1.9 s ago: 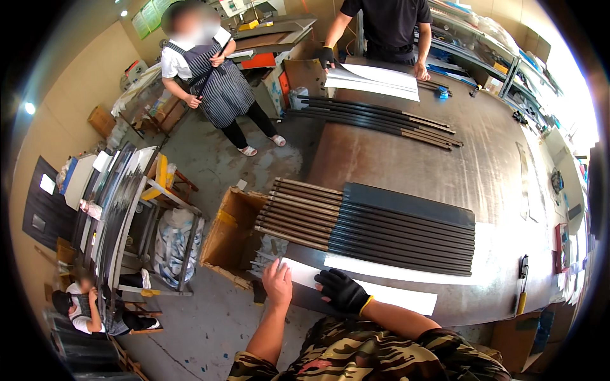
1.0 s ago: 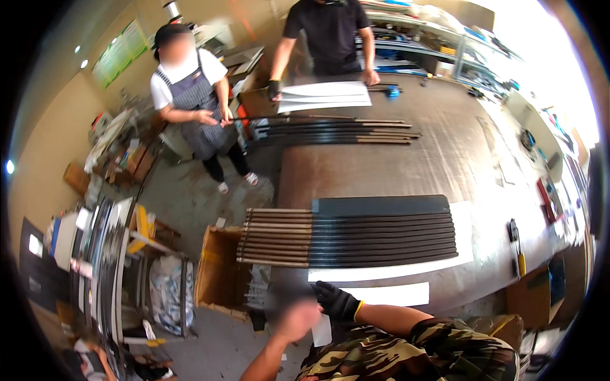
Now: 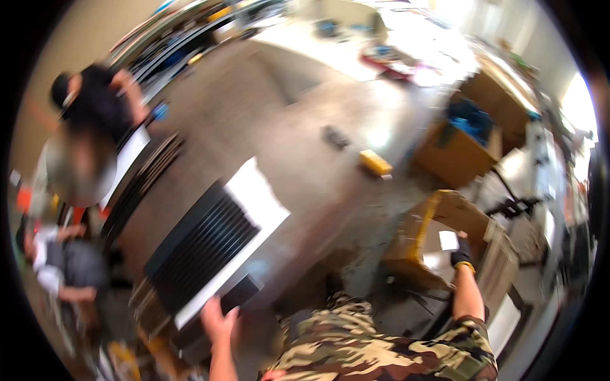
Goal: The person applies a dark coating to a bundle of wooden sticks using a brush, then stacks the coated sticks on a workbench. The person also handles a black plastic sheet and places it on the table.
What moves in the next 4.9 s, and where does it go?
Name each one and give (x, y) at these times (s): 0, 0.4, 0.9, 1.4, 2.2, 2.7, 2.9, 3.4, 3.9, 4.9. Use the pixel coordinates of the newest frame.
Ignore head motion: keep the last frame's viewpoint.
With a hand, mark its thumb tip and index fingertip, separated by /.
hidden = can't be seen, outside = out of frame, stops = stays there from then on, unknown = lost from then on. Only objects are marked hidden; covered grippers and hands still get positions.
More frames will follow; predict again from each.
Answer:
black plastic strip: (227, 307) (221, 328) (204, 340) (200, 308) (198, 241) (197, 239) (196, 239) (196, 241) (191, 244) (196, 240)
left hand: (236, 312)/(217, 299) (267, 316)/(259, 310) (242, 339)/(226, 338) (176, 345)/(178, 344) (158, 281)/(159, 282) (153, 281)/(154, 282) (149, 281)/(150, 282) (147, 284)/(148, 284) (149, 285)/(149, 285) (161, 287)/(154, 289)
right hand: (454, 242)/(455, 236) (383, 248)/(381, 241) (247, 308)/(244, 305) (255, 262)/(258, 258) (252, 184)/(254, 184) (258, 191)/(256, 185) (258, 192)/(255, 187) (261, 196)/(259, 191) (247, 193)/(251, 194) (257, 188)/(262, 188)

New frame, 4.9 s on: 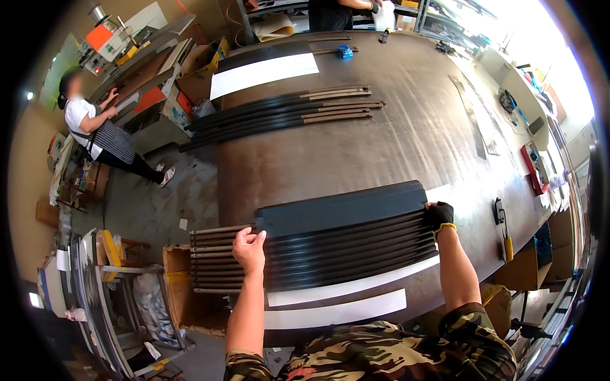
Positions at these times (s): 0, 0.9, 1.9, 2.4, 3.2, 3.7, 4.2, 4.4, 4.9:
white backing paper strip: (327, 315) (327, 315) (327, 315) (327, 315) (323, 313) (346, 304) (503, 309) (495, 325) hidden
black plastic strip: hidden hidden hidden hidden hidden (273, 278) (273, 278) (331, 314) (342, 334)
left hand: (262, 234)/(248, 230) (264, 234)/(254, 234) (254, 235)/(240, 236) (249, 311)/(232, 306) (242, 310)/(240, 311) (270, 320)/(263, 315) (281, 308)/(264, 303) (365, 318)/(354, 294) (379, 331)/(381, 329)
right hand: (426, 205)/(427, 207) (427, 204)/(428, 206) (427, 203)/(429, 205) (322, 294)/(315, 289) (288, 330)/(271, 321) (294, 328)/(286, 326) (489, 328)/(489, 325) (499, 330)/(494, 329) (439, 313)/(441, 303)

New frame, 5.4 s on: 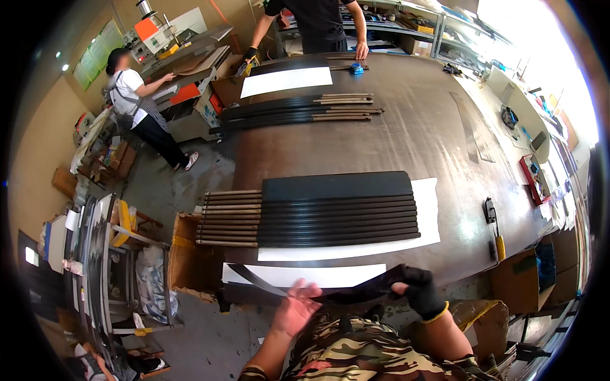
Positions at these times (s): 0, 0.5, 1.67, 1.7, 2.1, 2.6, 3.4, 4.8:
black plastic strip: (319, 295) (318, 276) (343, 207) (343, 207) (341, 204) (341, 205) (342, 210) (340, 198)
white backing paper strip: (305, 276) (305, 276) (305, 276) (305, 276) (305, 276) (305, 276) (305, 276) (319, 278)
left hand: (287, 295)/(300, 287) (241, 280)/(245, 279) (260, 200)/(255, 199) (259, 200)/(255, 199) (259, 204)/(257, 201) (264, 210)/(257, 206) (247, 214)/(236, 210) (250, 277)/(248, 278)
right hand: (394, 288)/(393, 284) (407, 267)/(407, 267) (417, 211)/(414, 207) (416, 212)/(414, 207) (416, 206)/(416, 209) (417, 204)/(419, 206) (417, 204)/(418, 206) (285, 292)/(271, 280)

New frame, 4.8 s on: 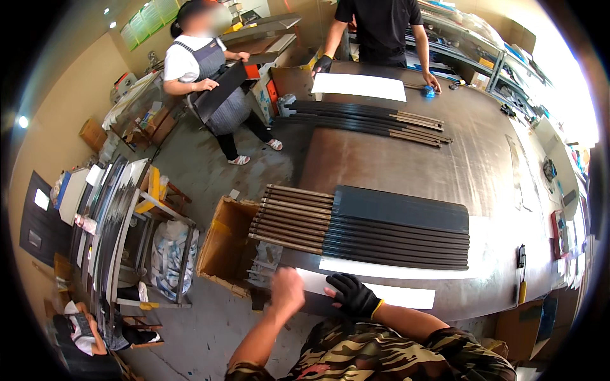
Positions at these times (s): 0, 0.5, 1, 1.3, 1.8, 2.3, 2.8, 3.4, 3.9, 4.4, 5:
white backing paper strip: (362, 291) (378, 291) (492, 361) (478, 376) hidden hidden hidden hidden hidden hidden hidden
black plastic strip: hidden (319, 278) (319, 278) (319, 274) (325, 297) (357, 305) (364, 297) (401, 229) (396, 237) (396, 235) (398, 231)
left hand: (299, 282)/(296, 283) (326, 283)/(319, 278) (343, 288)/(326, 277) (398, 320)/(401, 286) (404, 325)/(406, 322) (375, 324)/(385, 311) (296, 290)/(298, 287) (343, 215)/(335, 211) (331, 215)/(323, 211) (330, 215)/(321, 211) (326, 221)/(318, 215)
right hand: (336, 304)/(327, 291) (352, 311)/(346, 305) (481, 378)/(479, 377) outside/(475, 378) (459, 328)/(471, 312) (448, 313)/(446, 311) (445, 297)/(446, 298) (471, 237)/(472, 239) (464, 248)/(464, 242) (462, 251)/(462, 244) (464, 241)/(464, 244)

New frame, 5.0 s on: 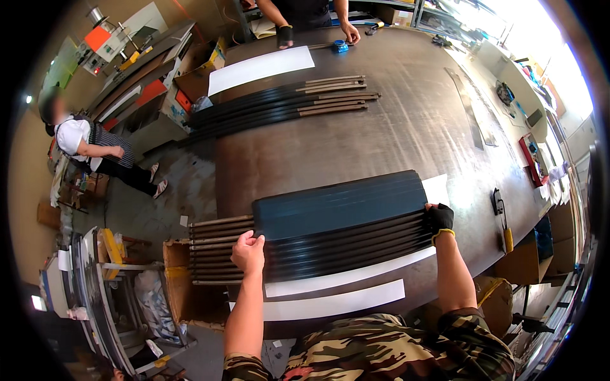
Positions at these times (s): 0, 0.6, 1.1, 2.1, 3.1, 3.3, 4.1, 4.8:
white backing paper strip: (321, 306) (321, 306) (321, 306) (330, 295) (349, 290) (362, 288) hidden hidden
black plastic strip: hidden hidden hidden hidden (285, 292) (285, 292) (293, 299) (325, 311)
left hand: (261, 238)/(251, 234) (264, 239)/(253, 234) (241, 301)/(224, 296) (248, 305)/(237, 301) (279, 306)/(269, 299) (275, 309)/(264, 301) (368, 318)/(369, 302) (357, 340)/(346, 335)
right hand: (426, 205)/(427, 207) (427, 204)/(428, 206) (381, 235)/(380, 233) (297, 321)/(286, 314) (305, 319)/(297, 316) (368, 308)/(362, 302) (473, 308)/(475, 303) (408, 321)/(405, 317)

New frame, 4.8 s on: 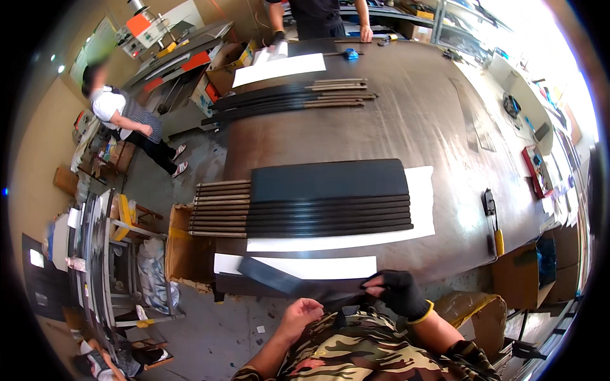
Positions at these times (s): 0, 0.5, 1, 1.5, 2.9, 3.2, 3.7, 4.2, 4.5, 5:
black plastic strip: (303, 287) (305, 284) (309, 274) (344, 200) (335, 204) (334, 203) (334, 203) (331, 198) stops
left hand: (322, 310)/(313, 303) (290, 298)/(303, 287) (234, 275)/(238, 273) (262, 203)/(259, 202) (258, 207)/(251, 204) (260, 210)/(250, 205) (261, 210)/(252, 205) (214, 242)/(202, 241) (232, 258)/(221, 252) (235, 263)/(226, 258)
right hand: (370, 291)/(368, 286) (369, 256)/(369, 263) (394, 260)/(395, 263) (421, 194)/(423, 197) (415, 203)/(415, 207) (415, 204)/(417, 207) (415, 204)/(417, 208) (413, 198)/(416, 201) (280, 272)/(271, 258) (275, 283)/(264, 269)

